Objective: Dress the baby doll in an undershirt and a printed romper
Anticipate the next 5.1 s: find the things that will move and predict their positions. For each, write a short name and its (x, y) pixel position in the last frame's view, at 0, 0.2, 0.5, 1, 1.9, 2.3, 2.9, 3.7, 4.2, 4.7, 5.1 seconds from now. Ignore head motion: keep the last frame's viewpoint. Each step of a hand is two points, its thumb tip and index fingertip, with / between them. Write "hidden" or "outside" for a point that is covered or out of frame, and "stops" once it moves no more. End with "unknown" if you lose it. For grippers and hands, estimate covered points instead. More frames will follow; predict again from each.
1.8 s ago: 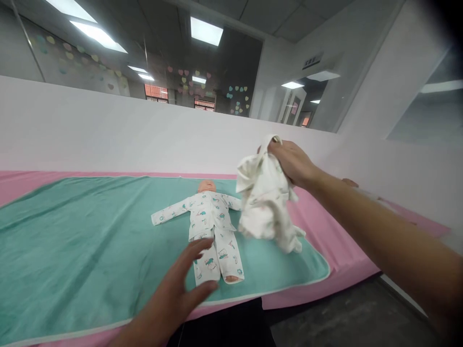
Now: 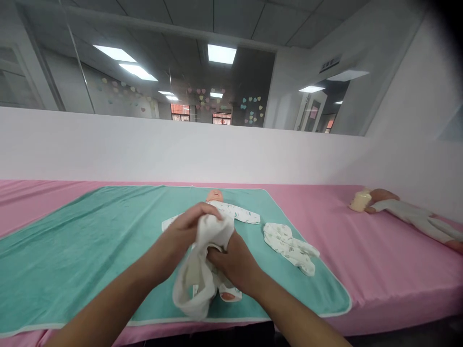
white baby garment: (203, 265) (273, 240) (281, 244) (279, 248) stops
printed white baby shirt: (230, 213) (230, 213) (230, 213) (200, 213) (207, 225) (208, 225) (210, 226) (207, 229) stops
left hand: (212, 227)/(220, 217) (217, 237)/(229, 218) (188, 237)/(195, 232) (210, 207)/(215, 203) (210, 210)/(219, 203) (209, 209)/(216, 201) (209, 210)/(219, 205) (210, 217)/(217, 213) stops
right hand: (211, 249)/(210, 230) (270, 224)/(262, 213) (290, 244)/(281, 234) (214, 205)/(217, 208) (223, 203)/(222, 208) (215, 206)/(217, 209) (221, 206)/(222, 206) (217, 216)/(219, 221) (220, 218)/(220, 219) stops

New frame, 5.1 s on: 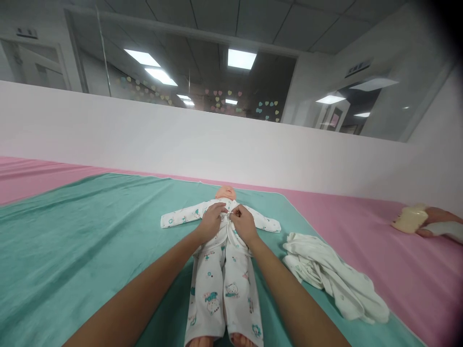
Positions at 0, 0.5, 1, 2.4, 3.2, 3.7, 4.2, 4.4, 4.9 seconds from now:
left hand: (217, 217)/(227, 214) (219, 218)/(228, 221) (219, 224)/(228, 225) (221, 226)/(229, 228) (172, 210)/(173, 210) (160, 219)/(164, 215) (153, 225)/(156, 225) (153, 230)/(154, 235) (159, 232)/(160, 240)
right hand: (233, 214)/(235, 217) (232, 214)/(235, 222) (225, 231)/(231, 239) (230, 228)/(234, 232) (275, 220)/(276, 227) (288, 224)/(290, 230) (290, 230)/(293, 234) (284, 235)/(291, 239) (284, 237)/(280, 227)

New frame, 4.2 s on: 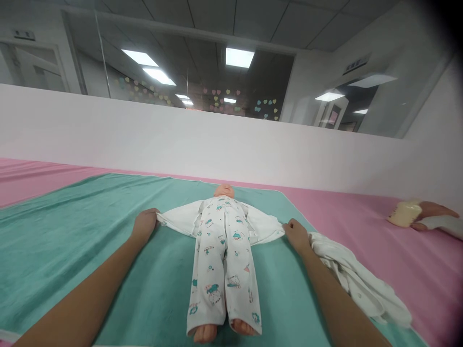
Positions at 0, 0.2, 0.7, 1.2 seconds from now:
left hand: (155, 223)/(158, 222) (155, 227)/(156, 231) (161, 228)/(162, 236) (203, 233)/(211, 221)
right hand: (287, 226)/(290, 230) (281, 230)/(287, 234) (281, 232)/(277, 223) (237, 234)/(238, 213)

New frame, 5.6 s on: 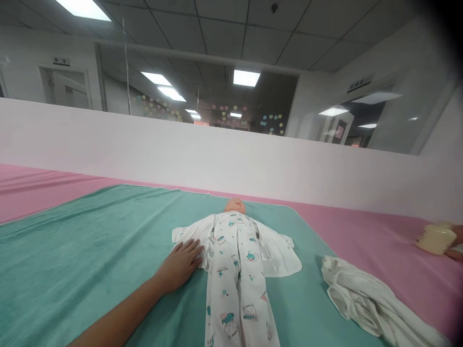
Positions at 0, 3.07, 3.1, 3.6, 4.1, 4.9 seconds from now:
left hand: (202, 259)/(206, 247) (200, 259)/(205, 248) (200, 259)/(205, 248) (200, 259)/(205, 249) (201, 259)/(205, 248) (225, 278)/(230, 281)

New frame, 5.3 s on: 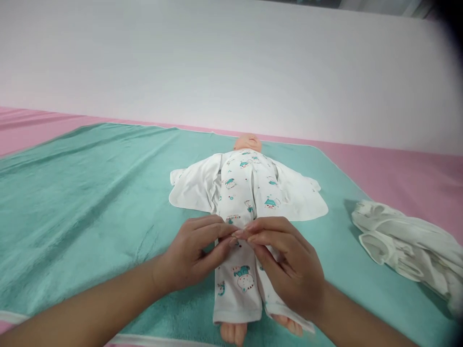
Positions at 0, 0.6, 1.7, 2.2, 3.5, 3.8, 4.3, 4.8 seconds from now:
left hand: (233, 240)/(244, 238) (226, 239)/(244, 233) (223, 240)/(236, 236) (227, 238)/(237, 234) (225, 235)/(235, 231) (231, 239)/(237, 237) (230, 238)/(237, 239) (220, 204)/(229, 199)
right hand: (260, 247)/(251, 242) (259, 249)/(247, 244) (258, 246)/(245, 239) (258, 245)/(246, 238) (259, 244)/(246, 237) (254, 234)/(256, 218) (267, 233)/(269, 204) (267, 230)/(267, 203)

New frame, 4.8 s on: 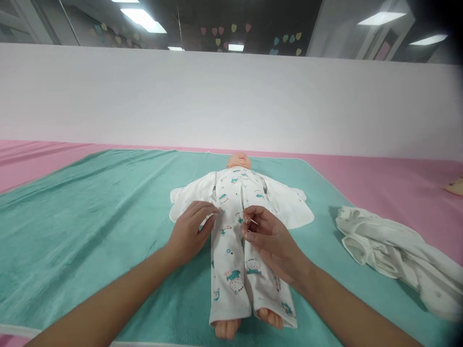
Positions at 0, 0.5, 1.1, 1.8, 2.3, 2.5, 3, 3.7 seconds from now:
printed white baby shirt: (240, 197) (240, 198) (201, 204) (201, 204) (206, 207) (204, 208) (206, 206) (282, 202)
left hand: (214, 217)/(220, 213) (211, 187)/(210, 178) (195, 182)/(198, 175) (192, 184)/(194, 179) (192, 193)/(199, 184) (195, 190)/(199, 184) (197, 192)/(200, 182) (274, 195)/(271, 183)
right hand: (248, 235)/(248, 213) (216, 192)/(210, 184) (211, 183)/(209, 183) (210, 189)/(204, 183) (217, 174)/(220, 172) (210, 188)/(209, 182) (273, 192)/(268, 180) (308, 194)/(306, 198)

